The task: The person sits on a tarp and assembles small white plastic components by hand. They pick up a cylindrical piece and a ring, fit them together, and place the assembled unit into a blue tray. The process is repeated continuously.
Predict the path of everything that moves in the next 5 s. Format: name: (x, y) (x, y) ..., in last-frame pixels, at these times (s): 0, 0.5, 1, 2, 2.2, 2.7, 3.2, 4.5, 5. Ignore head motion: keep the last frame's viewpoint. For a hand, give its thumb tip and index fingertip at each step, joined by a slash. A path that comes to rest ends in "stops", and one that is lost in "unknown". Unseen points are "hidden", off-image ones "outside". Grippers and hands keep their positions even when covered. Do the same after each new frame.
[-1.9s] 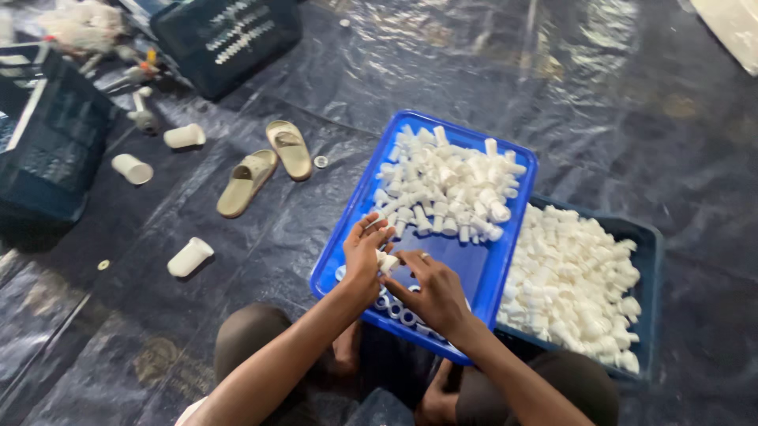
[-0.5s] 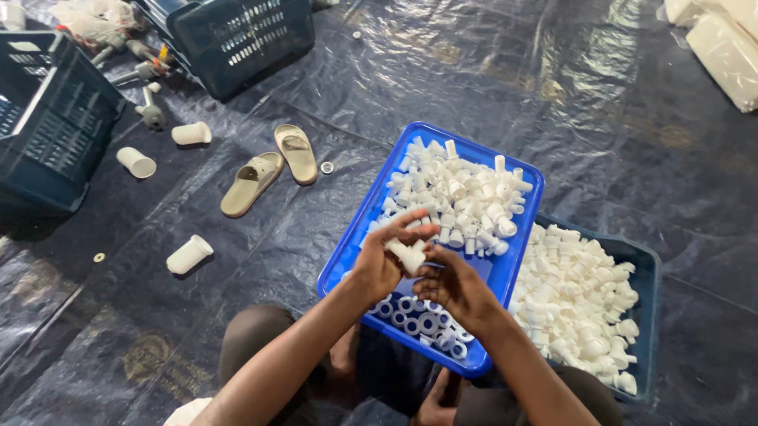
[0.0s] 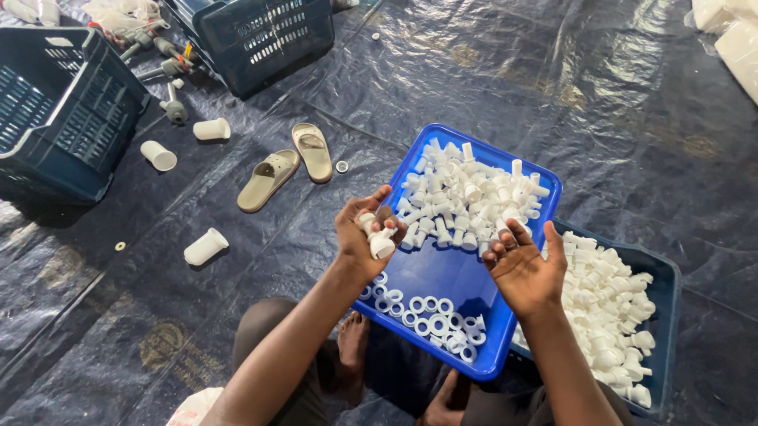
white plastic tap body: (377, 237) (370, 226) (430, 254) (435, 262) (428, 266) (515, 224) (630, 248) hidden hidden
left hand: (372, 203)/(386, 192) (350, 188)/(366, 186) (415, 213)/(432, 220) (438, 229)/(455, 225) (434, 236)/(453, 218) (445, 242)/(444, 240) (426, 306)/(431, 303) (449, 278)/(447, 269) (444, 303)/(443, 300)
right hand: (550, 225)/(513, 227) (521, 227)/(489, 230) (424, 272)/(434, 256) (431, 275)/(436, 282) (445, 264)/(428, 286) (531, 227)/(509, 235) (648, 243)/(618, 234) (455, 303)/(475, 296) (462, 282)/(472, 247)

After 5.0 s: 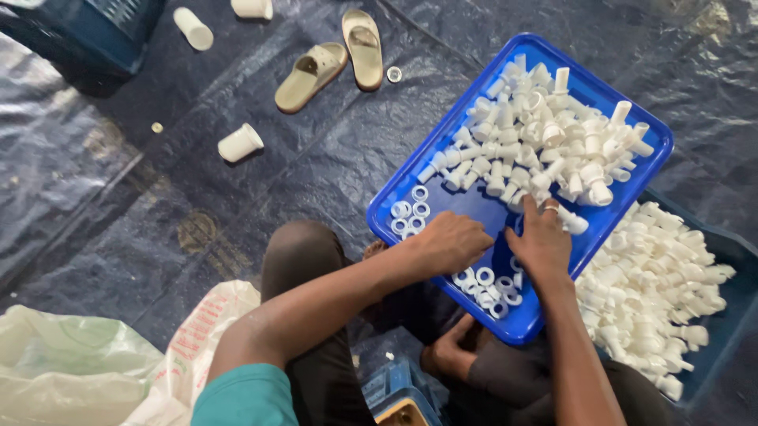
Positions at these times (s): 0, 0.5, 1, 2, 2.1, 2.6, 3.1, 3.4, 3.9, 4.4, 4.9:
white plastic tap body: hidden (521, 221) (506, 218) (500, 213) (502, 212) (508, 213) (508, 207) (511, 212) (521, 215) (505, 212) (512, 212)
left hand: (483, 253)/(481, 249) (514, 204)/(520, 196) (509, 190)/(516, 174) (499, 188)/(505, 182) (496, 183)/(501, 176) (498, 178)/(507, 173) (497, 178)/(504, 170) (509, 189)/(521, 168) (512, 193)/(533, 169) (497, 194)/(501, 184) (499, 179)/(506, 177)
right hand: (506, 231)/(529, 195) (509, 230)/(530, 208) (496, 232)/(509, 206) (491, 225)/(507, 215) (492, 225)/(511, 217) (498, 226)/(516, 200) (497, 221)/(525, 205) (496, 221)/(516, 213) (538, 204)/(507, 223) (496, 221)/(515, 207) (503, 212)/(515, 216)

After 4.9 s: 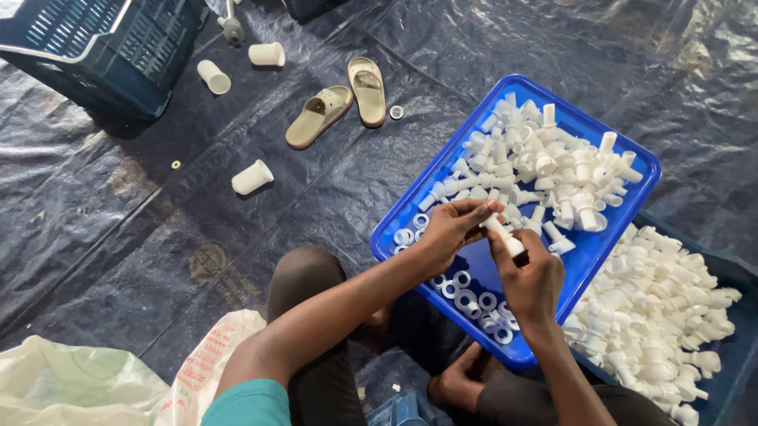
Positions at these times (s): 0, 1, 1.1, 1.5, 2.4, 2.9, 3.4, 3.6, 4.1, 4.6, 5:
white plastic tap body: (505, 237) (546, 232) (547, 237) (539, 229) (528, 243) (536, 238) (537, 222) (534, 227) (525, 221) (495, 214) (517, 223)
white plastic ring: (488, 219) (524, 216) (532, 220) (523, 211) hidden hidden (521, 204) (515, 208) (497, 200) (480, 193) (495, 199)
left hand: (491, 205)/(499, 204) (518, 214)/(527, 211) (522, 223)/(533, 210) (520, 214)/(528, 205) (513, 205)/(526, 195) (524, 212)/(535, 199) (514, 200)/(522, 205) (515, 200)/(524, 218) (509, 196)/(511, 202) (487, 189)/(489, 204) (498, 194)/(506, 201)
right hand: (494, 235)/(507, 240) (534, 241)/(547, 222) (573, 223)/(541, 233) (559, 232)/(540, 244) (563, 240)/(529, 248) (564, 235)/(542, 226) (535, 238)/(557, 221) (529, 242)/(553, 230) (519, 254)/(547, 220) (492, 236)/(506, 226) (516, 244)/(537, 216)

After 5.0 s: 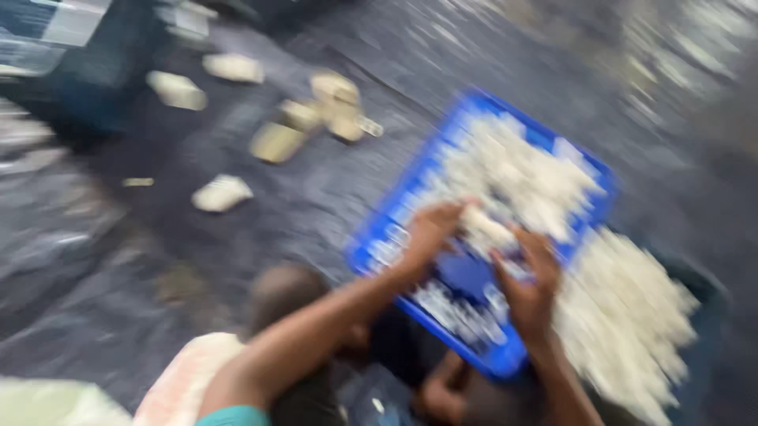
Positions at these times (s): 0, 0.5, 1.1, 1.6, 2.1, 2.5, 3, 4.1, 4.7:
white plastic tap body: (488, 230) (501, 224) (496, 241) (516, 223) (507, 240) (501, 236) (495, 229) (610, 233) hidden
white plastic ring: (466, 207) (483, 212) (492, 209) (502, 205) (494, 208) (489, 210) (481, 213) hidden hidden
left hand: (468, 202)/(477, 208) (483, 204)/(489, 227) (487, 213)/(480, 234) (491, 207)/(502, 198) (490, 228)/(508, 213) (485, 214)/(499, 207) (478, 204)/(494, 201) (466, 220)/(464, 205) (433, 294)/(438, 279)
right hand: (488, 252)/(507, 223) (506, 246)/(518, 226) (522, 232)/(512, 253) (514, 245)/(531, 225) (522, 239)/(510, 231) (497, 251)/(513, 234) (487, 249)/(506, 227) (588, 231)/(613, 248) (510, 271)/(514, 251)

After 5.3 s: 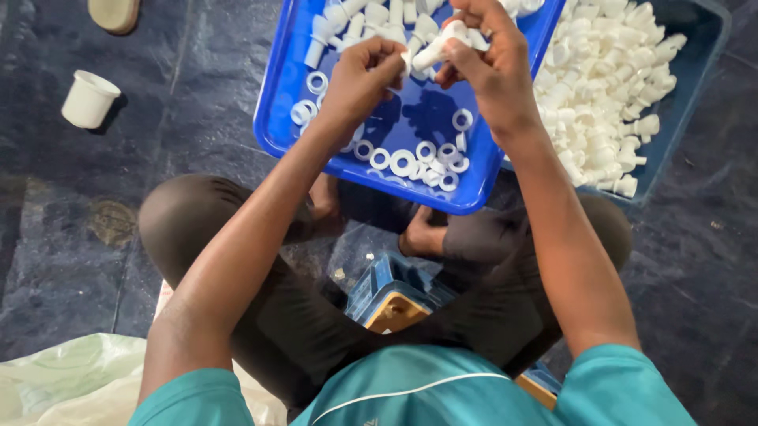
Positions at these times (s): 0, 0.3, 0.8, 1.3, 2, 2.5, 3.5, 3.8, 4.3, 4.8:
white plastic tap body: (439, 47) (434, 37) (419, 45) (376, 80) (349, 126) (366, 105) (437, 37) (440, 64) (426, 43) (452, 44)
white plastic ring: (405, 63) (401, 46) (389, 44) hidden hidden hidden (422, 29) (428, 36) (436, 31) (443, 28)
left hand: (403, 65)/(403, 64) (392, 49)/(404, 39) (375, 34)/(389, 21) (353, 41)/outside outside (347, 10)/(402, 17) (420, 31)/(443, 44) (422, 33)/(442, 32) (415, 8)/(434, 23) (442, 35)/(449, 16)
right hand: (447, 51)/(450, 10) (460, 39)/outside (433, 58)/(436, 40) (412, 82)/(384, 86) (398, 132)/(366, 118) (404, 105)/(385, 112) (462, 68)/(459, 16) (471, 37)/(429, 48) (442, 71)/(441, 56) (512, 12)/(484, 92)

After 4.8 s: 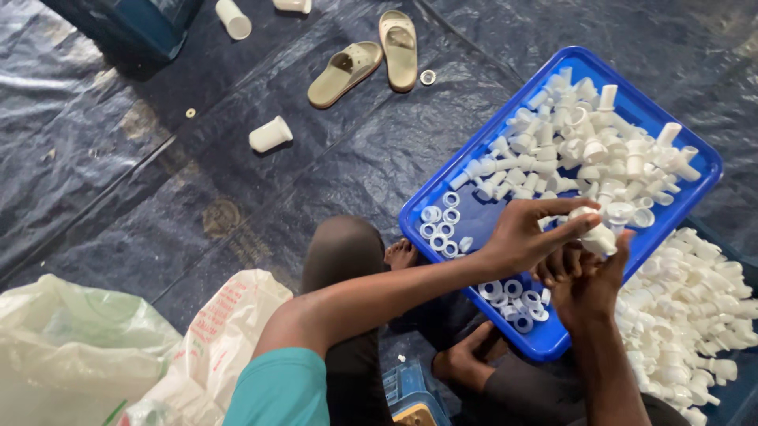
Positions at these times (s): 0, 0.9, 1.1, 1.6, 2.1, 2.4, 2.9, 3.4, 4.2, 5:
white plastic tap body: (595, 234) (594, 230) (571, 206) (583, 225) hidden hidden hidden hidden hidden hidden
white plastic tap body: hidden hidden hidden hidden hidden hidden (536, 237) (535, 225) (569, 210) (572, 215)
white plastic ring: (583, 217) (587, 213) (553, 187) (568, 215) hidden hidden hidden hidden hidden hidden
white plastic ring: hidden hidden hidden hidden hidden hidden hidden (515, 208) (559, 192) hidden
left hand: (582, 222)/(589, 211) (589, 218)/(600, 204) (550, 178)/(566, 183) (574, 222)/(582, 203) (466, 238)/(468, 235) (469, 229)/(468, 227) (505, 233)/(509, 220) (505, 221)/(522, 202) (557, 198)/(567, 176) (558, 193)/(567, 179)
right hand: (634, 231)/(586, 273) (631, 235)/(600, 236) (563, 239)/(574, 226) (604, 238)/(586, 248) (680, 291)/(684, 303) (556, 249)/(575, 216) (509, 257)/(523, 236) (531, 237)/(546, 220) (595, 214)/(557, 223) (581, 228)/(561, 247)

